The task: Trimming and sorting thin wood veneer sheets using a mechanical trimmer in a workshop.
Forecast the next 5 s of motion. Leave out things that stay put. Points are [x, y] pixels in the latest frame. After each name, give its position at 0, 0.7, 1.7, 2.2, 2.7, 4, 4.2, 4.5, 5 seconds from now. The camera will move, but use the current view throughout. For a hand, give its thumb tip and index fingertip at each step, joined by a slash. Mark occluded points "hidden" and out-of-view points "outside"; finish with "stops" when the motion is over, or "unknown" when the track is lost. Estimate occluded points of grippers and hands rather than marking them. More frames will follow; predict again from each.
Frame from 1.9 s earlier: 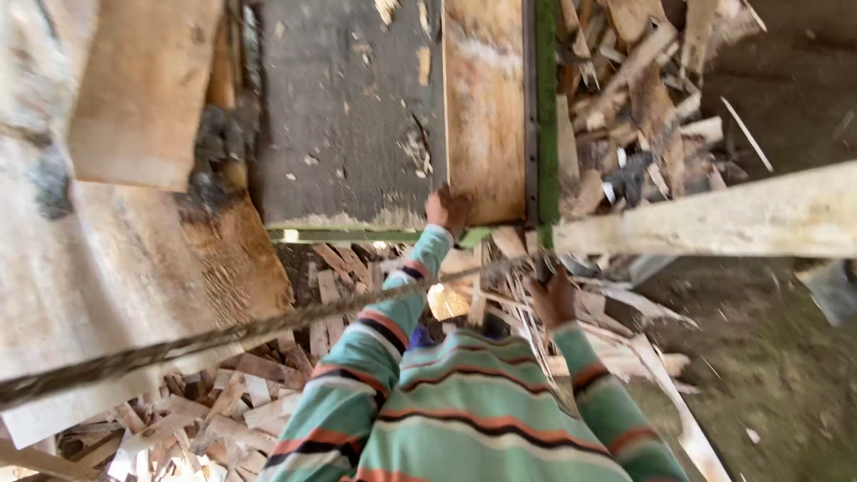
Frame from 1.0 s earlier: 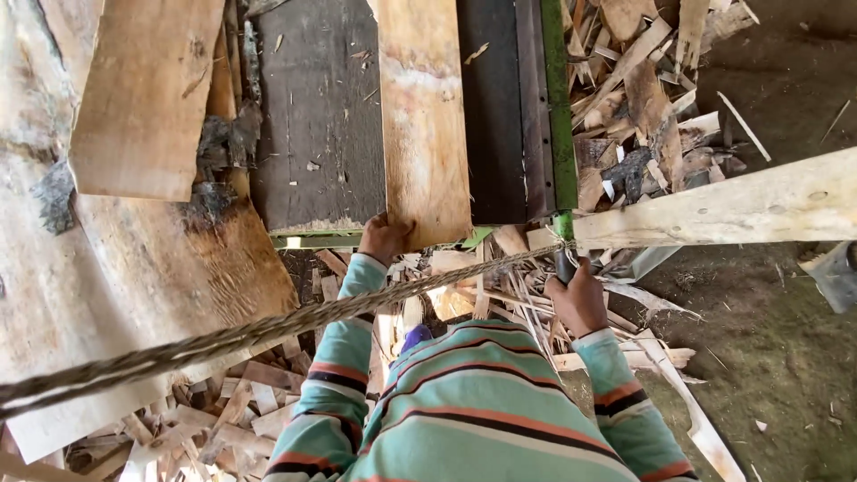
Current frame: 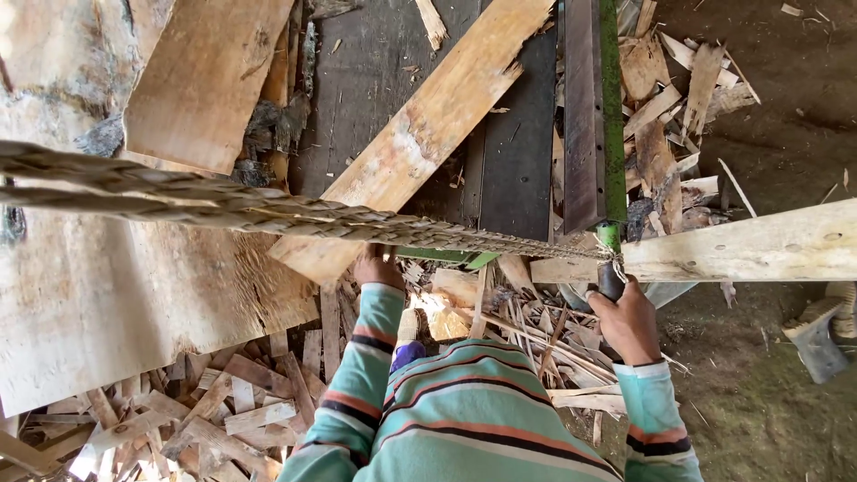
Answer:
long narrow veneer strip: [412, 141] [277, 169] [298, 175] [338, 146] [377, 145] outside outside stops
green trimmer blade lever with black handle: [595, 118] [604, 130] [557, 160] [594, 101] [593, 94] hidden hidden [499, 38] [499, 38]
left hand: [361, 241]/[371, 237] [178, 209]/[166, 216] [183, 168]/[161, 180] [326, 237]/[341, 228] [334, 261]/[294, 242] outside [35, 236]/[12, 230] [202, 172]/[199, 166] [185, 132]/[181, 123]
right hand: [590, 294]/[612, 290] [600, 298]/[618, 283] [560, 306]/[578, 294] [606, 288]/[631, 287] [610, 260]/[648, 260] [238, 263]/[238, 241] [269, 248]/[281, 224] [278, 248]/[291, 228] [422, 289]/[427, 276]

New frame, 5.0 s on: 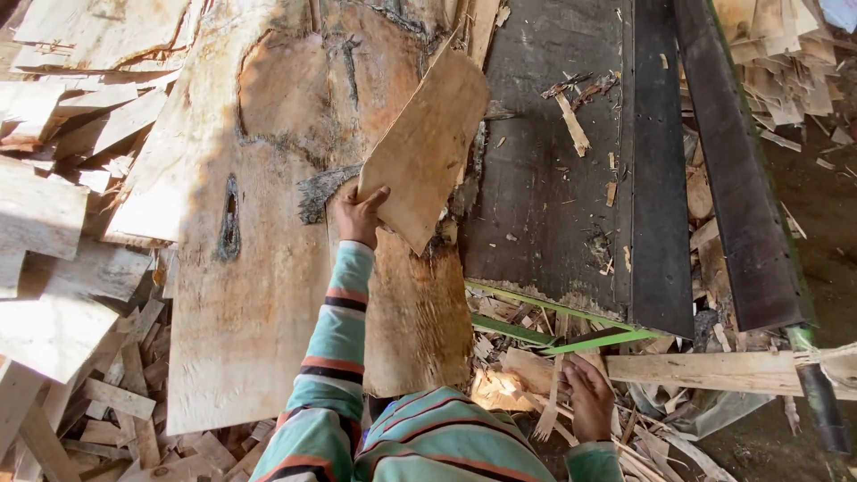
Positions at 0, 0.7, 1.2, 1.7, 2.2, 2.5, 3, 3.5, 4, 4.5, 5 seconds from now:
short tan veneer piece: [426, 147] [547, 290] [557, 256] [570, 248] [559, 238] [593, 234] [643, 238] [640, 234] [628, 226] [636, 223] [641, 250]
green trimmer blade lever with black handle: [743, 181] [791, 238] [744, 264] [847, 261] [762, 261] [794, 266] [823, 263] [714, 265] [791, 257] [843, 268] [837, 273]
left hand: [384, 188]/[376, 179] [438, 265]/[436, 260] [482, 211]/[470, 202] [488, 202]/[477, 192] [484, 212]/[474, 207] [531, 279]/[513, 270] [605, 305]/[595, 285] [609, 305]/[597, 282] [640, 298]/[597, 263] [606, 271]/[604, 263] [588, 295]/[587, 290]
right hand: [572, 366]/[570, 354] [815, 417]/[775, 390] [725, 439]/[747, 420] [823, 451]/[840, 435] [717, 445]/[732, 437] [742, 451]/[757, 440] [768, 440]/[784, 420] [666, 428]/[683, 413] [725, 432]/[741, 422] [758, 437]/[769, 431] [750, 432]/[765, 414]

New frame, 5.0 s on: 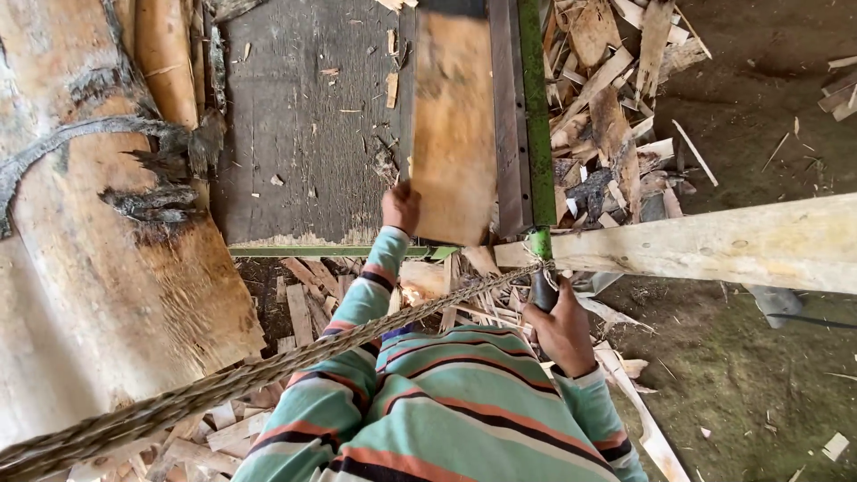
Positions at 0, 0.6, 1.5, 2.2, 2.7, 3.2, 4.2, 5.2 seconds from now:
short tan veneer piece: [453, 127] [450, 115] [398, 109] [342, 152] [101, 216] outside stops
green trimmer blade lever with black handle: [524, 120] [515, 129] [514, 117] [526, 89] [425, 68] stops
curved gray bark strip: [87, 127] [87, 127] [87, 127] [87, 127] [87, 127] [87, 127] [87, 127] [35, 145]
dark bark chunk: [151, 204] [151, 204] [151, 204] [151, 204] [151, 204] [151, 204] [239, 220] hidden
left hand: [415, 191]/[418, 186] [415, 178]/[414, 167] [392, 182]/[389, 172] [337, 249]/[328, 235] [97, 345]/[86, 327] [90, 321]/[65, 304] [112, 271]/[51, 250] [86, 162]/[70, 144]
right hand: [525, 303]/[547, 281] [525, 309]/[553, 281] [506, 300]/[528, 282] [537, 291]/[555, 280] unknown

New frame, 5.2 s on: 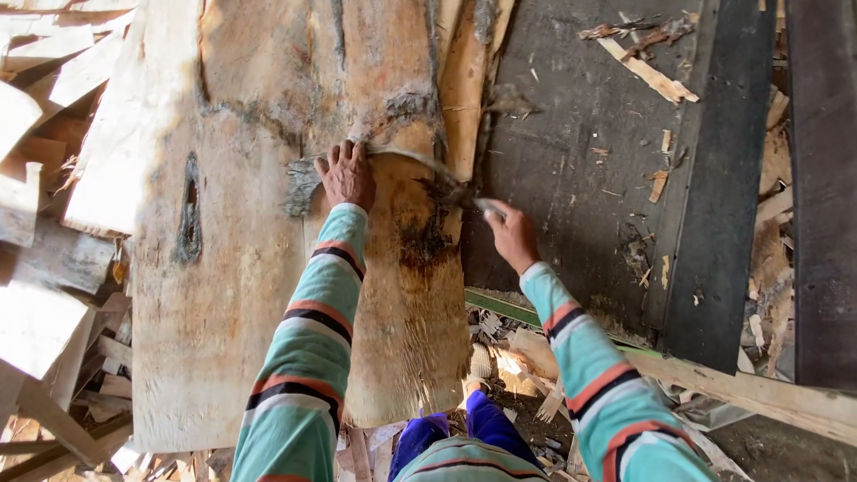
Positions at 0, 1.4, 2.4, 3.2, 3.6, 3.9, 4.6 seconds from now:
wide veneer sheet with dark knot: [297, 174] [311, 194] [312, 224] [295, 212] [230, 236] [214, 249] [235, 281]
long bark-stained veneer strip: hidden hidden hidden hidden [405, 183] [457, 186] [533, 264]
left hand: [364, 163]/[358, 144] [398, 413]/[410, 413] [416, 397]/[447, 409] [340, 223]/[338, 196] [347, 230]/[337, 204] [333, 234]/[327, 204] [451, 317]/[424, 290]
right hand: [491, 212]/[487, 204] [481, 384]/[494, 369] [537, 391]/[515, 380] [458, 364]/[454, 356] [481, 391]/[482, 373] [539, 392]/[550, 367] outside

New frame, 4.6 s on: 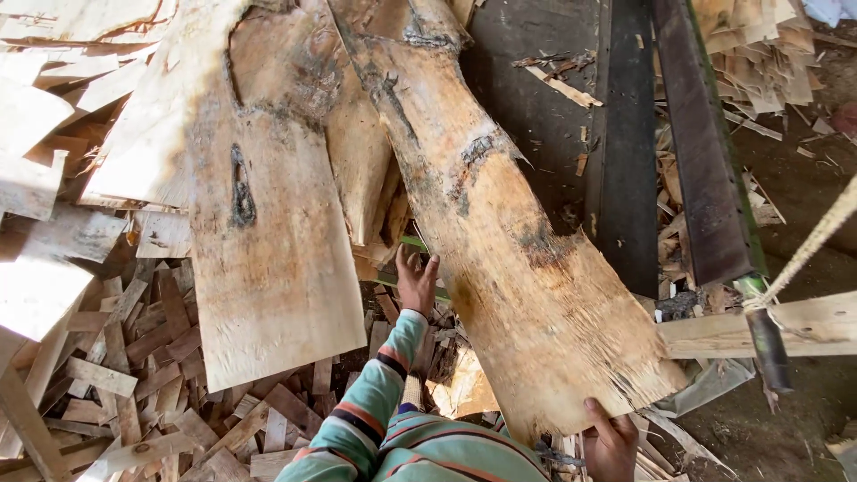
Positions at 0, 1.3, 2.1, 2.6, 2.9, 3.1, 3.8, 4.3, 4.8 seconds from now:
long bark-stained veneer strip: [489, 208] [633, 234] [604, 236] [583, 178] [561, 201] [604, 241] [680, 228] [610, 215] [588, 203]
left hand: [431, 252]/[405, 241] [569, 253]/[565, 247] [545, 337]/[545, 320] [510, 276]/[512, 273] [539, 300]/[539, 288] [593, 329]/[595, 308] [611, 346]/[606, 321] [511, 294]/[527, 302] [535, 323]/[537, 305]
right hand: [589, 404]/[590, 393] [589, 455]/[568, 457] [567, 457]/[542, 449] [587, 462]/[573, 461] [595, 463]/[598, 431] [574, 472]/[618, 408] [639, 448]/[681, 413] [613, 410]/[632, 366] [677, 372]/[663, 355]

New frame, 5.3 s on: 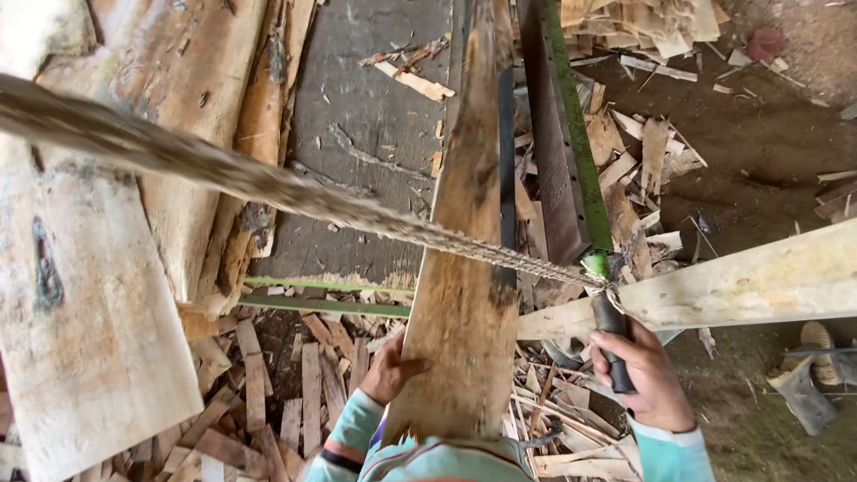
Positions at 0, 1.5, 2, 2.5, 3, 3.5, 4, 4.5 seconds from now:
green trimmer blade lever with black handle: [565, 134] [545, 145] [542, 169] [565, 167] [565, 156] [565, 156] [565, 156] [559, 165]
long bark-stained veneer strip: [469, 214] [483, 185] [481, 154] [462, 153] [454, 202] [470, 183] [483, 187] [474, 190]
left hand: [427, 363]/[429, 328] [439, 287]/[438, 270] [454, 245]/[450, 226] [423, 241]/[425, 225] [410, 328]/[406, 305] [448, 318]/[436, 285] [417, 290]/[444, 295] [451, 321]/[448, 311]
right hand: [598, 335]/[592, 324] [563, 343]/[571, 324] [541, 359]/[554, 340] [568, 347]/[582, 342] [499, 356]/[494, 343] [493, 338]/[501, 327] [418, 332]/[433, 293] [582, 357]/[608, 336]

